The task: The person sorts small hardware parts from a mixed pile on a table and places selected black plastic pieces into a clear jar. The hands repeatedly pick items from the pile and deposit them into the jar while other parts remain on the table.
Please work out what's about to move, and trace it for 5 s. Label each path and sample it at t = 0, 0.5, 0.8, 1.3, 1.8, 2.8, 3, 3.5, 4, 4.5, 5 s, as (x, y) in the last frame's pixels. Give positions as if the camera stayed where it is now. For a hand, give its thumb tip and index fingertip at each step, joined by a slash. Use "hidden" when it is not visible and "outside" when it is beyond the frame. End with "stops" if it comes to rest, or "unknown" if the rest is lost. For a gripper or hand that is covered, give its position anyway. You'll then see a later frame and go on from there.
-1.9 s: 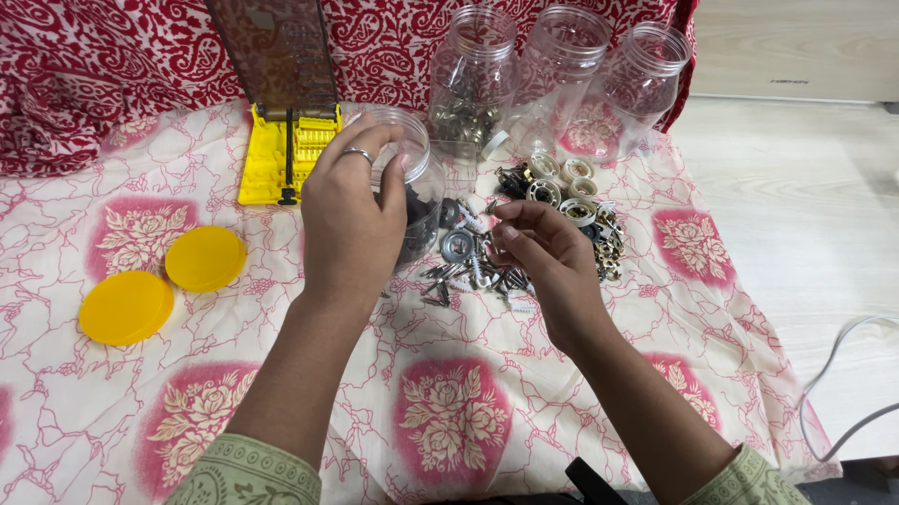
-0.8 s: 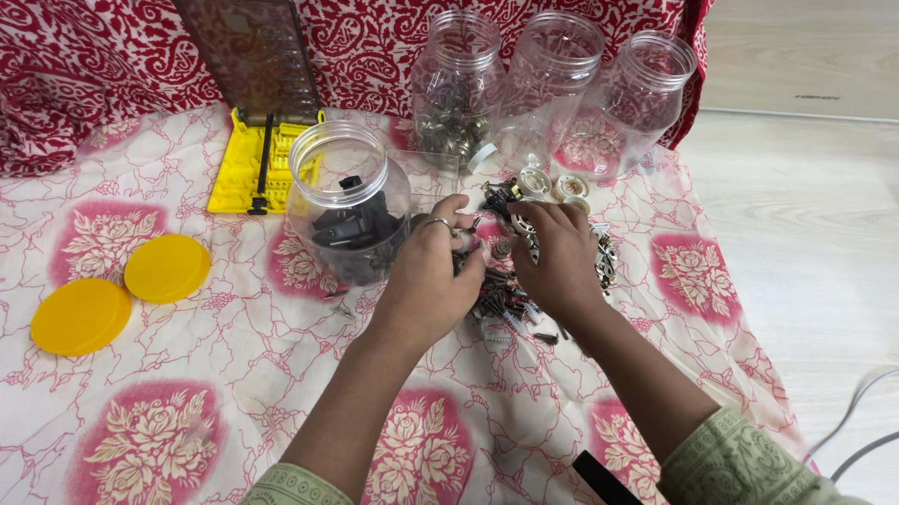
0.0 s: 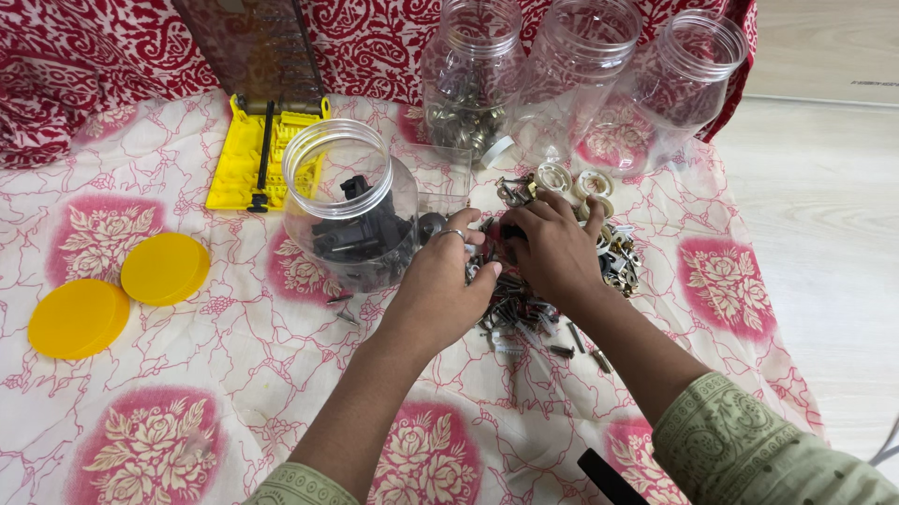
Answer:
black flanged plastic piece: (511, 231) (516, 216) (502, 219) (460, 224) (342, 142) hidden hidden hidden hidden hidden hidden
black plastic ring: hidden hidden hidden hidden hidden hidden hidden (589, 271) (583, 269) (503, 284) (380, 247)
left hand: (492, 268)/(471, 213) (484, 264)/(473, 203) (485, 258)/(479, 215) (428, 262)/(425, 226) (298, 180)/(289, 136) (326, 191)/(314, 143) (384, 226)/(378, 174) (441, 283)/(440, 238) (450, 294)/(452, 258) (466, 308)/(466, 266) (375, 254)/(373, 237)
right hand: (515, 243)/(509, 221) (513, 230)/(515, 203) (505, 239)/(515, 208) (473, 258)/(482, 224) (463, 247)/(467, 223) (509, 248)/(507, 229) (558, 253)/(557, 241) (604, 286)/(617, 259) (575, 283)/(592, 269) (501, 292)/(507, 283) (438, 285)/(422, 271)

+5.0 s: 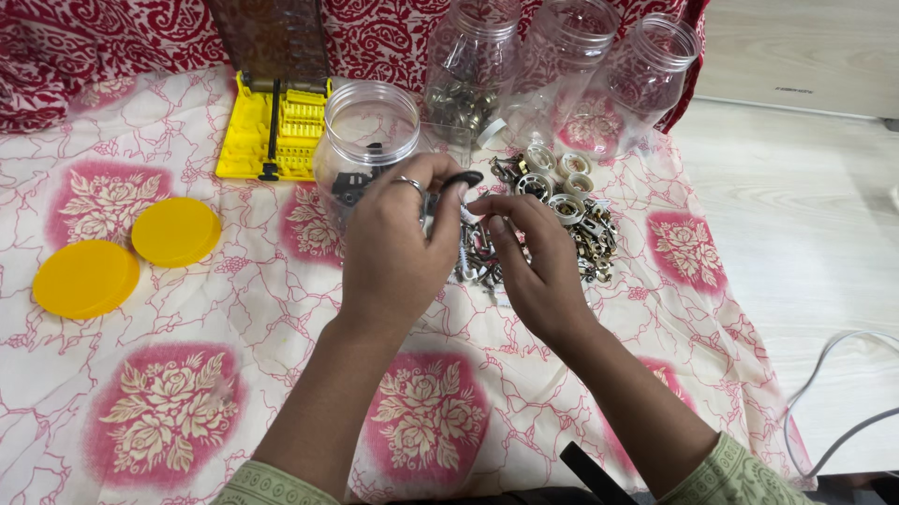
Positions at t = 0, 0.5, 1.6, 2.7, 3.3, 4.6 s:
black plastic ring: (462, 180) (377, 119) hidden hidden hidden hidden
white plastic ring: (532, 187) (532, 187) (532, 187) (532, 187) (524, 177) (486, 192)
left hand: (458, 185)/(454, 173) (372, 126)/(380, 107) (422, 183)/(432, 139) (477, 257)/(473, 231) (485, 251)/(479, 230) (496, 252)/(500, 210)
right hand: (495, 222)/(479, 212) (468, 217)/(454, 217) (485, 243)/(474, 236) (538, 225)/(557, 181) (530, 201)/(542, 174) (551, 227)/(547, 221)

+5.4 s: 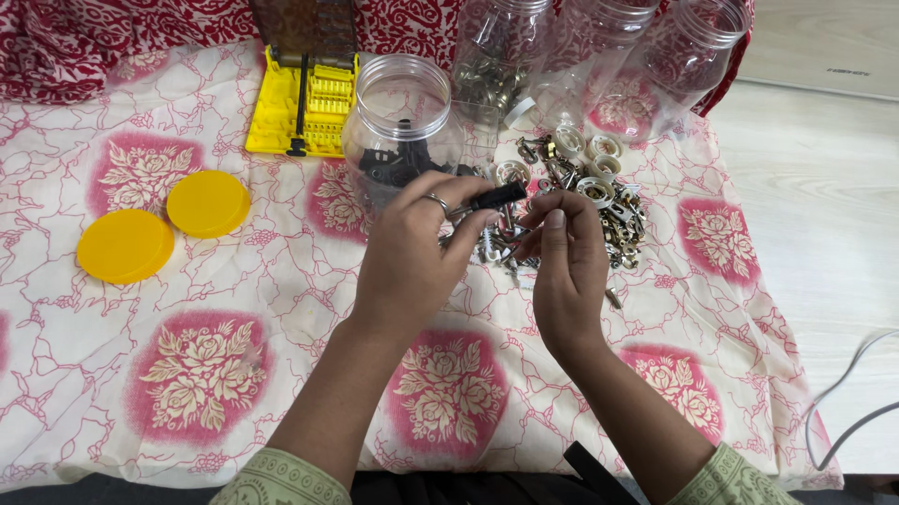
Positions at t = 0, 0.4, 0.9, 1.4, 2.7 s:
black plug with metal tip: (496, 196) (433, 122) (379, 91) (381, 105) hidden
left hand: (491, 216)/(486, 184) (427, 139)/(412, 115) (377, 101)/(352, 79) (381, 114)/(369, 91) (537, 243)/(547, 184)
right hand: (555, 214)/(539, 206) (529, 210)/(513, 206) (515, 207)/(499, 206) (530, 203)/(515, 199) (573, 253)/(579, 207)

